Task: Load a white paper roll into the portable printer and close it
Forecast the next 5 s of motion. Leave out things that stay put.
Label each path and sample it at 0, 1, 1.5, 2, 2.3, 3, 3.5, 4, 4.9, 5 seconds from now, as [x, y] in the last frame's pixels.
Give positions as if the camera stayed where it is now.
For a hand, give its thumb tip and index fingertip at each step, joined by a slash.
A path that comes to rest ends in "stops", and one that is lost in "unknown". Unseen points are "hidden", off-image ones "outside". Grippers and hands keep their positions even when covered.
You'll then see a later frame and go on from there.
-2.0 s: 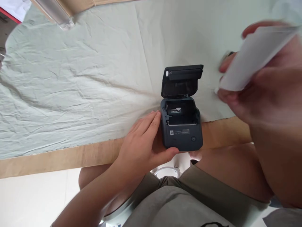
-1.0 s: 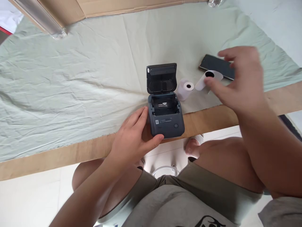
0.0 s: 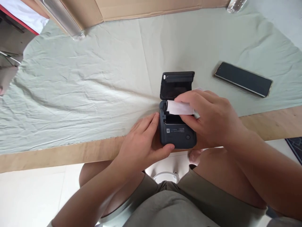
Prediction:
dark portable printer with hinged lid: [177, 125] [177, 124] [177, 122] [178, 122] [178, 122] [177, 119] [174, 118] [177, 121] [179, 123] [178, 124]
thin white paper roll with wide black core: [181, 108] [179, 124] stops
left hand: [169, 141]/[160, 112] [173, 127]/[160, 100] [173, 129]/[163, 98] [175, 137]/[169, 114] [178, 146]/[163, 105] [175, 144]/[161, 106] [175, 144]/[162, 107] [178, 149]/[162, 109] [176, 140]/[164, 111] [176, 139]/[164, 111]
right hand: [186, 106]/[174, 103] [194, 105]/[187, 92] [199, 104]/[216, 127] [179, 115]/[205, 130] [189, 115]/[202, 131] [191, 111]/[202, 127] [187, 111]/[201, 125] [191, 114]/[211, 126] [190, 116]/[214, 118] [194, 107]/[214, 110]

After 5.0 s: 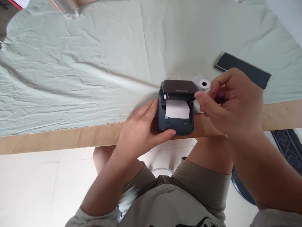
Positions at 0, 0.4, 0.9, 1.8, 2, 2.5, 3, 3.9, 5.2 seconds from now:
thin white paper roll with wide black core: [177, 109] [176, 104] [258, 69] [228, 78] stops
thick white paper roll with narrow core: [201, 85] [201, 85] [201, 85] [201, 85] [202, 89] [202, 90] [203, 91] [213, 86] [177, 108]
left hand: [173, 128]/[162, 100] [173, 128]/[160, 99] [173, 129]/[160, 99] [170, 126]/[158, 99] [171, 127]/[158, 99] [171, 127]/[159, 99] [170, 126]/[159, 99] [173, 128]/[160, 99] [169, 113]/[163, 87]
right hand: [193, 94]/[212, 97] [180, 101]/[174, 96] [237, 75]/[240, 61] [198, 94]/[209, 76] [192, 94]/[200, 77] [193, 96]/[198, 79] [195, 100]/[198, 80] [203, 97]/[210, 77] [192, 103]/[189, 92]

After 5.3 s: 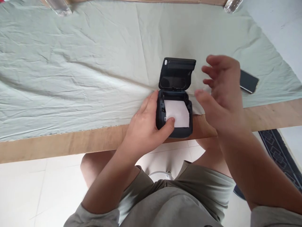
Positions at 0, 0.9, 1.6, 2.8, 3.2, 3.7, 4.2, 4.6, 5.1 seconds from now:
thick white paper roll with narrow core: [176, 112] [176, 112] [176, 112] [176, 112] [175, 107] [223, 94] [201, 98] [198, 100] [198, 100]
left hand: [170, 118]/[161, 90] [171, 126]/[172, 109] [172, 139]/[157, 101] [173, 129]/[159, 104] [172, 129]/[157, 104] [174, 130]/[158, 105] [172, 129]/[158, 104] stops
right hand: [192, 93]/[199, 65] [181, 104]/[167, 100] [190, 108]/[186, 91] [186, 92]/[188, 90] [178, 106]/[175, 105] [215, 92]/[218, 86] [191, 104]/[195, 93] [213, 94]/[231, 68] [212, 87]/[224, 67]

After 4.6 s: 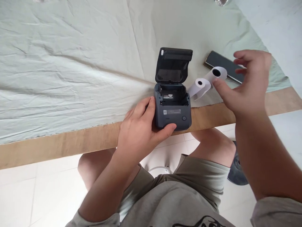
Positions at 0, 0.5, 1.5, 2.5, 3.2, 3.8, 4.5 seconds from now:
thin white paper roll with wide black core: [215, 76] [222, 72] [169, 97] [177, 107] hidden hidden hidden
left hand: [171, 123]/[154, 99] [170, 122]/[154, 99] [173, 123]/[156, 99] [171, 112]/[159, 93] [168, 108]/[168, 102] [169, 132]/[154, 97] [171, 132]/[155, 96]
right hand: [208, 86]/[226, 60] [208, 80]/[219, 59] [173, 93]/[176, 100] [194, 78]/[186, 55] [177, 97]/[198, 119] [189, 105]/[179, 99] [192, 103]/[188, 89]

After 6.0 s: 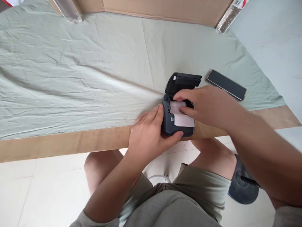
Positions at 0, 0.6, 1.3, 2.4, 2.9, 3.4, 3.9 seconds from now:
thin white paper roll with wide black core: [179, 110] [229, 87] [217, 87] stops
thick white paper roll with narrow core: [202, 101] [202, 101] [202, 101] [194, 97] [177, 106] [180, 112] [182, 115]
left hand: [177, 131]/[164, 106] [177, 131]/[162, 106] [177, 131]/[163, 106] [177, 131]/[161, 106] [180, 131]/[161, 106] [175, 117]/[165, 101] [173, 120]/[165, 101]
right hand: [182, 107]/[177, 106] [225, 89]/[226, 83] [214, 101]/[221, 82] [193, 105]/[195, 96] [184, 105]/[181, 110] [183, 126]/[180, 128] [200, 89]/[202, 75]

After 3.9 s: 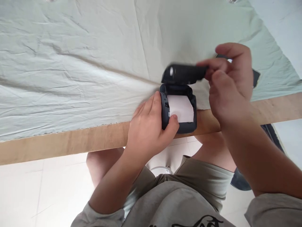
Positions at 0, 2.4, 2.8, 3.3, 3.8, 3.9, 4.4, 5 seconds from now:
thick white paper roll with narrow core: [181, 108] [181, 108] [181, 108] [181, 108] [181, 108] [181, 108] [176, 100] [247, 75]
left hand: [171, 114]/[162, 92] [177, 137]/[161, 96] [174, 134]/[160, 97] [174, 134]/[163, 92] [175, 135]/[162, 96] [175, 134]/[162, 96] [171, 131]/[162, 96] [169, 133]/[162, 97]
right hand: [204, 74]/[208, 56] [195, 96]/[181, 86] [194, 99]/[177, 87] [193, 99]/[176, 88] [184, 105]/[180, 77] [186, 98]/[186, 72] [176, 99]/[182, 98] [229, 74]/[227, 76]

